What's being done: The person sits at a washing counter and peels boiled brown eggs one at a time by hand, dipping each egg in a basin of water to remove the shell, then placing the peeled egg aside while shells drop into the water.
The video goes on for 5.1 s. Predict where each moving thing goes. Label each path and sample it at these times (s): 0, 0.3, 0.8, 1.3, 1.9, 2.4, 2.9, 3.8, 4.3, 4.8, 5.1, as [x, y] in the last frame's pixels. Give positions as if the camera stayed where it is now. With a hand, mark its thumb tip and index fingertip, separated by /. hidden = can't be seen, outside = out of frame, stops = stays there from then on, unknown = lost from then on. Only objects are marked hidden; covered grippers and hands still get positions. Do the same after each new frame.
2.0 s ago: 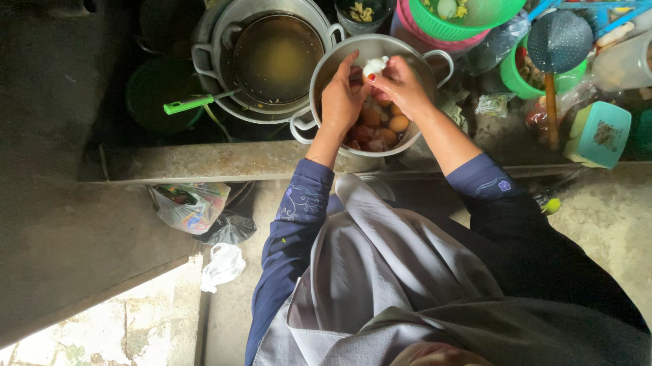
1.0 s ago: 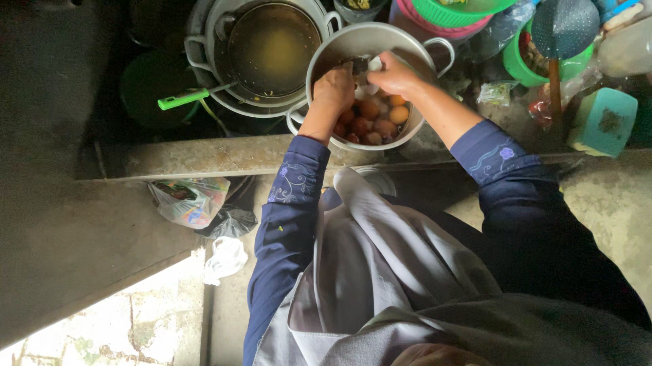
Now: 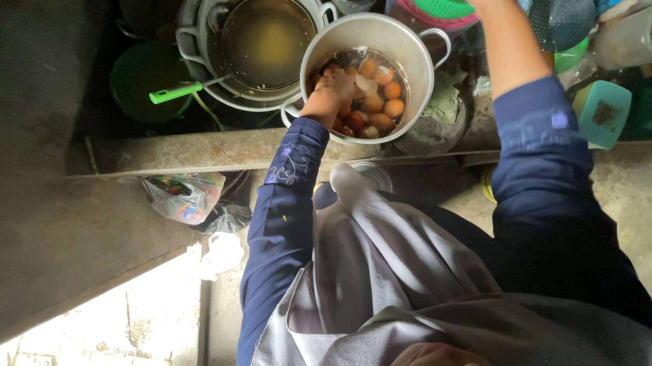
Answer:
boiled brown egg: hidden hidden hidden [371, 67] [361, 58] [365, 59] [358, 54] [352, 56] [355, 59] stops
left hand: [348, 102]/[352, 78] [347, 85]/[344, 78] [351, 92]/[348, 88] [368, 76]/[362, 63] [356, 59]/[358, 41] [352, 59]/[357, 54] [348, 59]/[349, 50] [346, 60]/[350, 48] [350, 64]/[351, 50] stops

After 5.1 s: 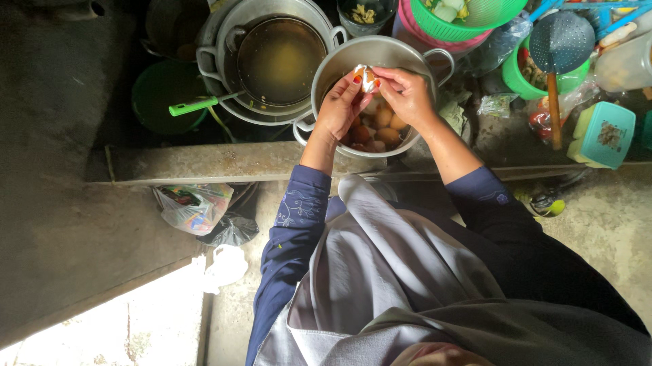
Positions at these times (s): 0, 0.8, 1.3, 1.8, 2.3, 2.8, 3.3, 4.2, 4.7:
right hand: [380, 84]/[375, 69] [379, 84]/[377, 73] [391, 79]/[385, 67] [383, 80]/[380, 73] [395, 76]/[387, 70] [382, 85]/[377, 76] [380, 85]/[378, 75] [392, 76]/[385, 72] [388, 78]/[387, 80]

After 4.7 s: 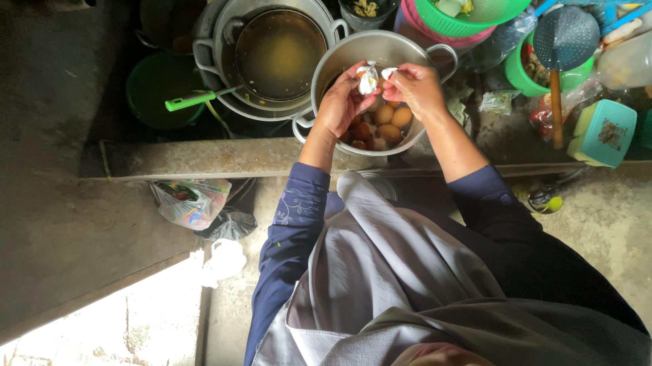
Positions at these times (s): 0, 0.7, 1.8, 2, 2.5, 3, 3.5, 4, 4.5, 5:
boiled brown egg: [367, 80] [363, 78] [356, 64] [357, 64] [361, 66] [362, 65] [360, 68] [362, 72] stops
left hand: [355, 81]/[365, 63] [350, 79]/[360, 64] [344, 64]/[360, 54] [344, 65]/[358, 53] [349, 70]/[358, 53] stops
right hand: [389, 73]/[387, 75] [396, 83]/[390, 77] [469, 0]/[468, 2] outside [376, 70]/[374, 57] [379, 69]/[376, 56] [394, 58]/[385, 54] [379, 71]/[374, 57] [380, 71]/[375, 60] [391, 68]/[385, 59]

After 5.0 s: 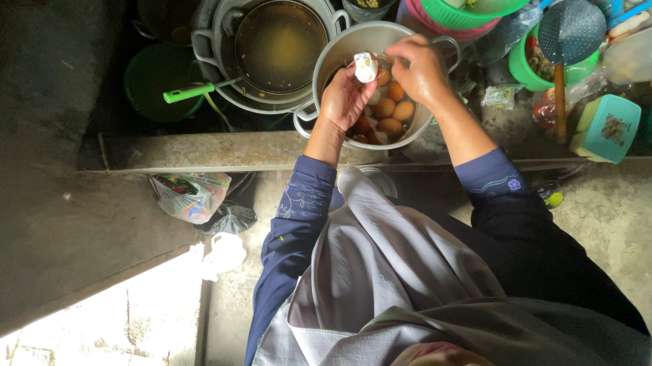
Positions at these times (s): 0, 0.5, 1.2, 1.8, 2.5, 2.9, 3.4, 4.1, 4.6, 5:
boiled brown egg: [366, 67] [368, 69] [370, 70] [371, 70] [371, 71] [369, 71] [368, 69] [364, 74] stops
right hand: [393, 60]/[387, 52] [382, 66]/[379, 56] [383, 63]/[378, 55] [399, 49]/[396, 45] [414, 40]/[409, 37] [416, 37]/[411, 37] unknown

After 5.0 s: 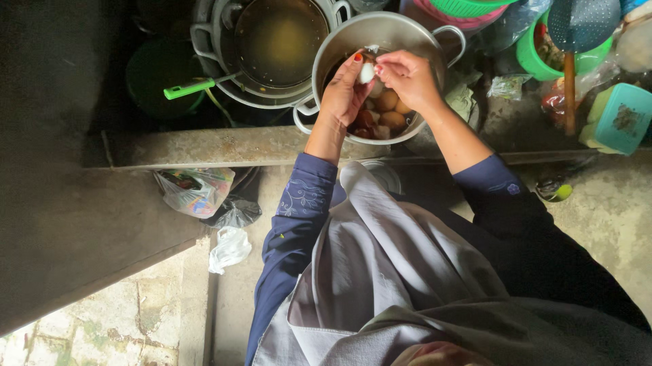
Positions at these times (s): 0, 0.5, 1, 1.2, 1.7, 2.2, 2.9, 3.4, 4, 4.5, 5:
boiled brown egg: [366, 70] [368, 72] [370, 77] [371, 76] [370, 75] [369, 72] [365, 66] [362, 63] [371, 63] [322, 75] [295, 80]
greenish cloth rag: [461, 99] [461, 99] [461, 99] [461, 99] [461, 99] [461, 99] [461, 99] hidden hidden [449, 99] [504, 40]
left hand: [356, 58]/[365, 51] [361, 59]/[369, 56] [365, 63]/[373, 58] [365, 63]/[373, 60] [362, 61]/[370, 59] [360, 60]/[369, 58] [355, 50]/[365, 48] [351, 43]/[363, 40] [361, 46]/[376, 46] [307, 65]/[318, 56] [280, 80]/[285, 71]
right hand: [382, 69]/[380, 60] [390, 67]/[384, 59] [382, 71]/[378, 59] [386, 67]/[384, 56] [379, 69]/[378, 58] [395, 60]/[387, 55] [372, 49]/[367, 43] [366, 41]/[360, 37] [400, 51]/[387, 44] [434, 73]/[423, 78] [394, 90]/[381, 103]

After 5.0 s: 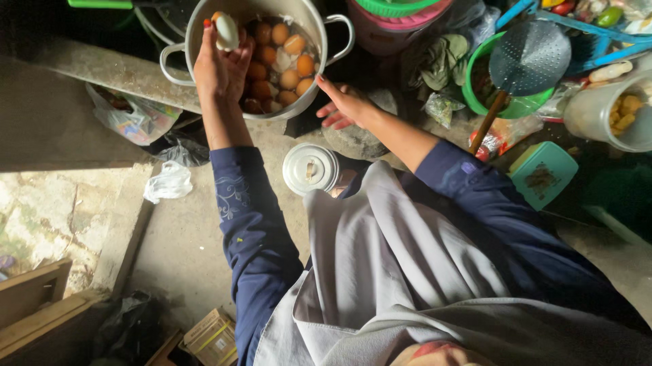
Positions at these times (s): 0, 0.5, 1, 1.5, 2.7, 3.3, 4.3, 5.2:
boiled brown egg: [226, 30] [285, 41] [361, 84] [378, 96] [382, 99] [380, 104] [380, 101] [379, 94]
aluminium pot of eggs: [257, 51] [307, 64] [384, 109] [378, 102] stops
left hand: [204, 24]/[220, 17] [266, 31]/[284, 26] [350, 72]/[365, 72] [374, 81]/[388, 80] [383, 83]/[394, 83] [387, 92]/[397, 90] [384, 85]/[394, 83] [380, 78]/[394, 75]
right hand: [321, 74]/[321, 85] [352, 101]/[348, 110] [412, 150]/[404, 157] [412, 129]/[422, 149] [386, 86]/[380, 77] [388, 88]/[382, 83] [385, 85]/[380, 81] [390, 83]/[387, 74]

